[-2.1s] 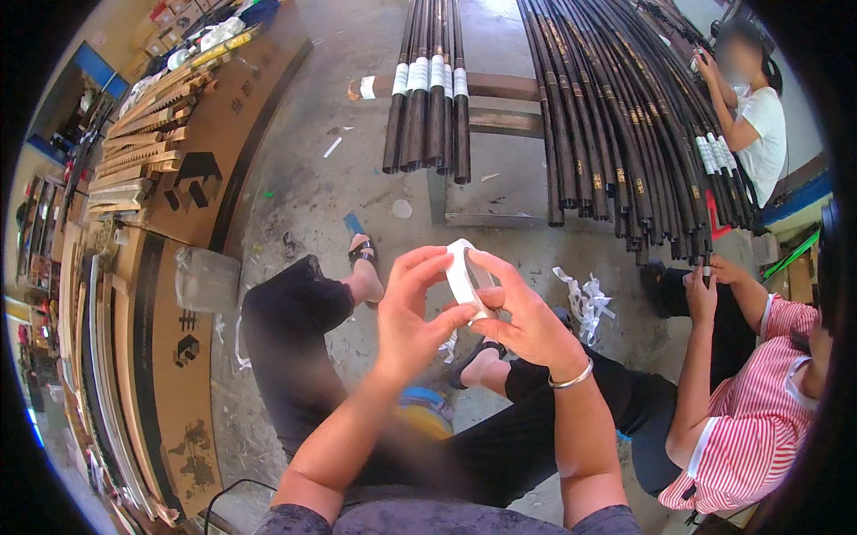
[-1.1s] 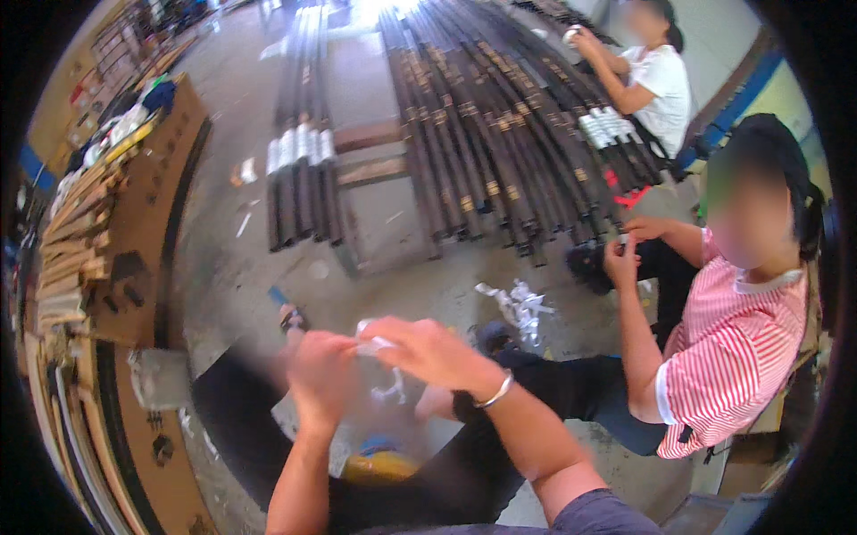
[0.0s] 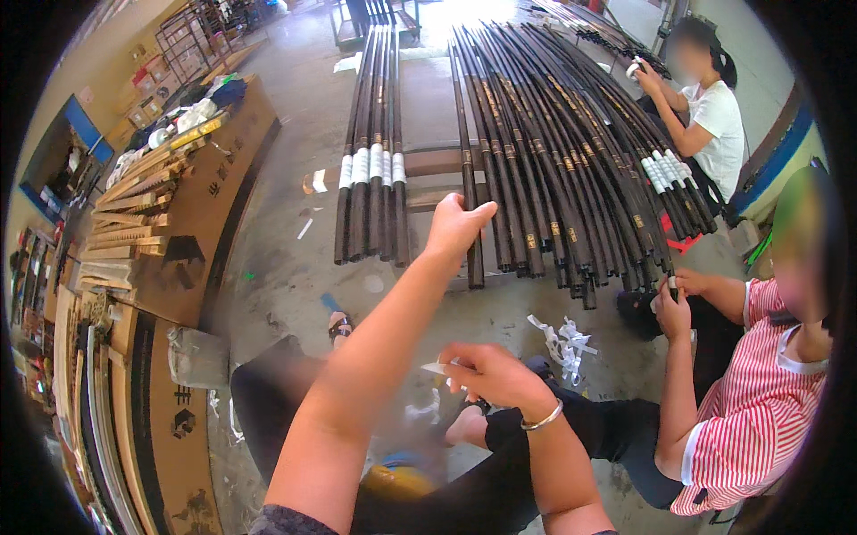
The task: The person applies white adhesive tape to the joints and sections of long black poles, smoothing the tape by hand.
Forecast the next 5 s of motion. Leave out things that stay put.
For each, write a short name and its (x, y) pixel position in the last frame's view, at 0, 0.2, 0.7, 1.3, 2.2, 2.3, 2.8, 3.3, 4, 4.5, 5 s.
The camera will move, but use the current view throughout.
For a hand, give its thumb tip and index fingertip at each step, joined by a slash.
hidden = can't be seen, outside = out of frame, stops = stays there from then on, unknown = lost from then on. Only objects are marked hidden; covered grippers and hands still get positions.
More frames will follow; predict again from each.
roll of white tape: (439, 368) (441, 366) (463, 369) (473, 363) (447, 383) (445, 383) (444, 379) (436, 384) (430, 403) (430, 410) (432, 411)
long black pole with gold lettering: (466, 158) (462, 158) (404, 244) (425, 293) (424, 263) (425, 260) (417, 261) (408, 275) (416, 313) stops
left hand: (492, 205)/(480, 206) (487, 207)/(465, 199) (440, 353)/(423, 341) (448, 435)/(430, 411) (419, 424)/(414, 399) (420, 425)/(413, 398) (411, 415)/(404, 396) (401, 416)/(389, 390) (429, 431)/(409, 397) (426, 429)/(419, 398) (427, 428)/(420, 397)
right hand: (449, 374)/(445, 369) (451, 371)/(446, 367) (470, 371)/(470, 369) (480, 364)/(480, 365) (455, 384)/(456, 386) (454, 382)/(454, 383) (450, 380)/(449, 379) (442, 380)/(443, 379) (428, 399)/(432, 401) stops

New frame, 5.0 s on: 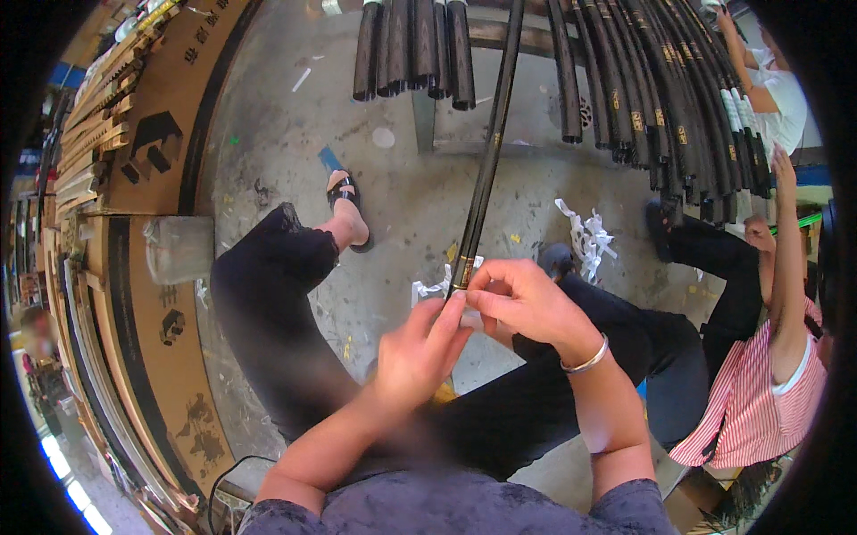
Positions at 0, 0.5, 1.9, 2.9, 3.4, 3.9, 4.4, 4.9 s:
long black pole with gold lettering: (486, 181) (481, 188) (476, 190) (478, 188) (477, 189) (477, 190) (470, 195) (468, 197)
left hand: (460, 332)/(460, 295) (456, 332)/(456, 296) (455, 329)/(451, 291) (451, 332)/(443, 293) (452, 331)/(444, 290) (453, 333)/(442, 288) (446, 324)/(432, 282) (449, 328)/(430, 297)
right hand: (470, 299)/(474, 303) (466, 298)/(469, 303) (464, 296)/(471, 302) (459, 297)/(460, 301) (461, 298)/(459, 299) (458, 296)/(458, 298) (494, 312)/(481, 289) (497, 310)/(488, 291)

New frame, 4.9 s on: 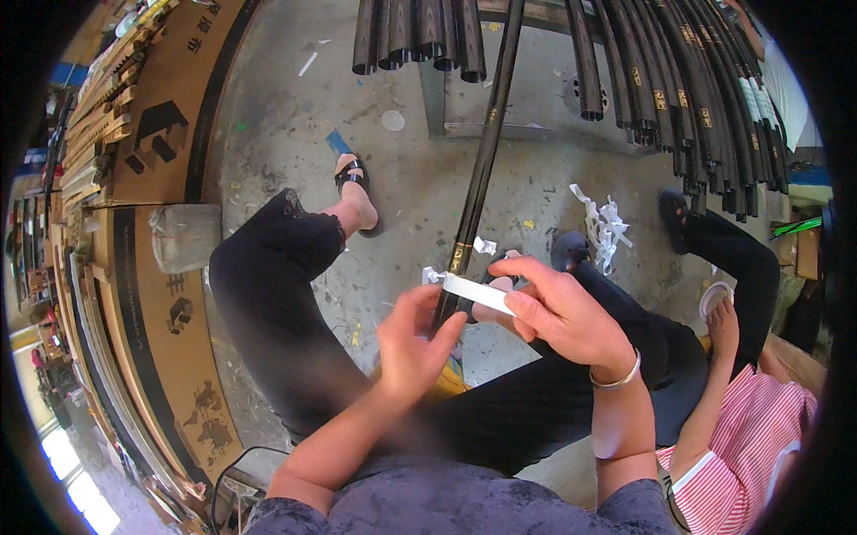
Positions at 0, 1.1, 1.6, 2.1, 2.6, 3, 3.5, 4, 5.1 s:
left hand: (460, 317)/(439, 285) (451, 313)/(444, 299) (445, 309)/(446, 301) (463, 313)/(450, 299) (464, 313)/(448, 302) (461, 310)/(451, 300) (458, 309)/(456, 303) (456, 308)/(449, 294) (463, 316)/(457, 305)

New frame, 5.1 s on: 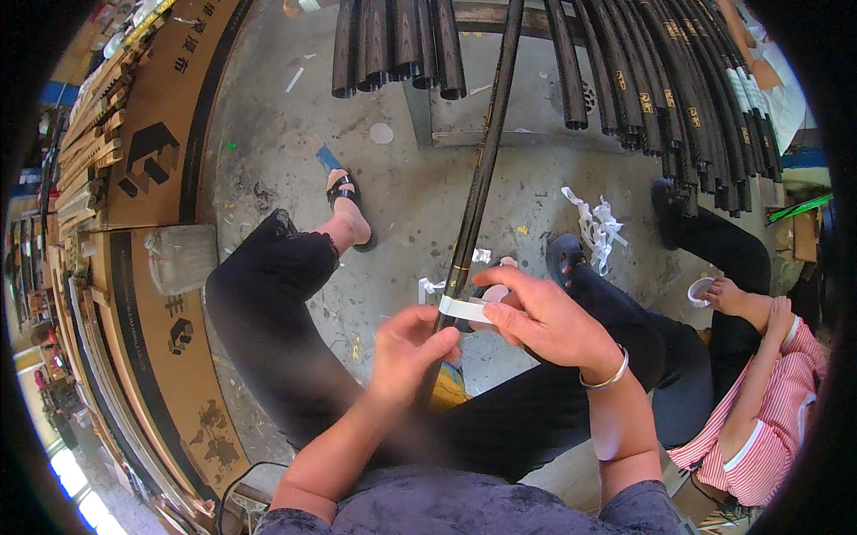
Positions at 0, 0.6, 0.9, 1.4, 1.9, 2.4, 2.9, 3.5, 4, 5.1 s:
long black pole with gold lettering: (478, 194) (475, 194) (474, 195) (477, 194) (474, 194) (476, 192) (485, 180) (460, 121) (462, 76) (489, 89)
left hand: (456, 331)/(451, 319) (455, 329)/(451, 320) (450, 330)/(455, 321) (445, 331)/(456, 329) (440, 332)/(435, 318) (441, 332)/(433, 317) (437, 334)/(446, 317) (437, 330)/(432, 322) (435, 327)/(429, 317) (450, 329)/(454, 318)
right hand: (489, 309)/(485, 288) (489, 310)/(487, 288) (486, 311)/(485, 290) (484, 312)/(484, 291) (471, 314)/(477, 294) (462, 312)/(468, 297) (456, 303)/(447, 298) (446, 304)/(448, 281) (434, 291)/(437, 281) (445, 282)/(454, 283)

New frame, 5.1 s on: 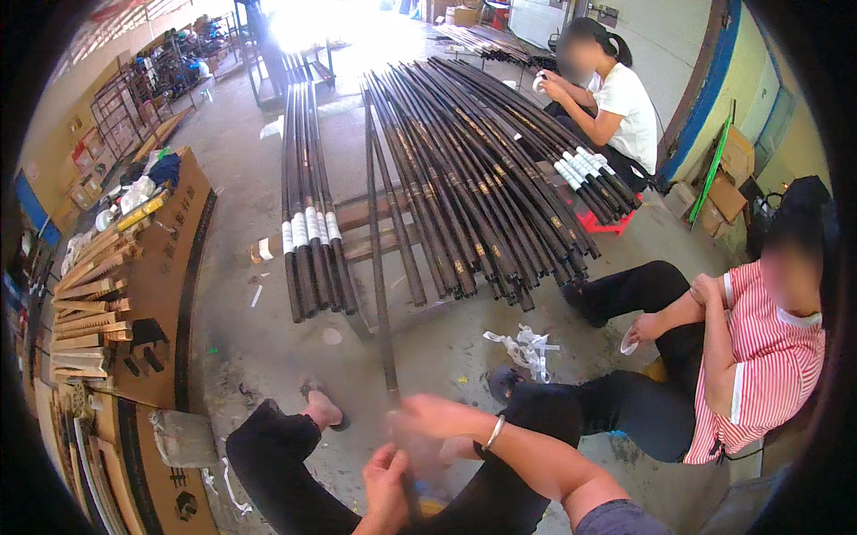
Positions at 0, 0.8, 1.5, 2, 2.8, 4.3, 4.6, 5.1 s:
long black pole with gold lettering: (380, 294) (392, 352) (387, 353) (372, 318) (370, 286) (362, 287) (368, 292) (378, 317)
left hand: (403, 451)/(406, 445) (408, 448)/(412, 442) (413, 450)/(411, 445) (395, 449)/(394, 445) (390, 443)/(390, 437) (376, 438)/(363, 419) (387, 439)/(372, 418) (417, 434)/(408, 412)
right hand: (386, 419)/(398, 422) (401, 419)/(399, 422) (394, 423)/(401, 427) (386, 426)/(391, 423) (381, 428)/(393, 429) (375, 430)/(385, 433) (377, 430)/(390, 434) (399, 423)/(416, 429)

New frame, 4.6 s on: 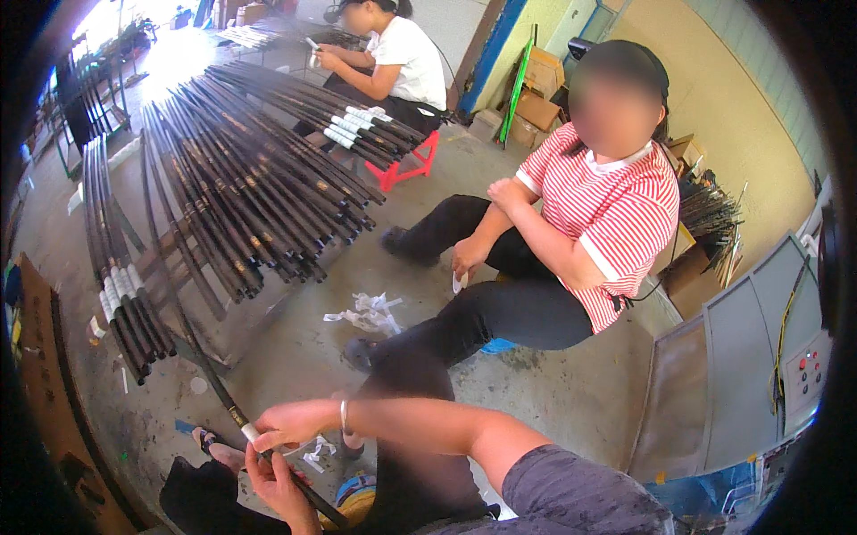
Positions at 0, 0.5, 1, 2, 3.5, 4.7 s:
long black pole with gold lettering: (183, 321) (201, 341) (193, 321) (235, 386) (192, 328) (178, 307)
left hand: (273, 453)/(252, 440) (291, 435)/(274, 419) (301, 435)/(279, 420) (296, 448)/(284, 448) (284, 454)/(281, 461) (268, 456)/(266, 459)
right hand: (255, 448)/(274, 447) (270, 433)/(292, 432) (280, 430)/(292, 434) (273, 439)/(288, 443) (272, 450)/(285, 438) (264, 449)/(282, 439)

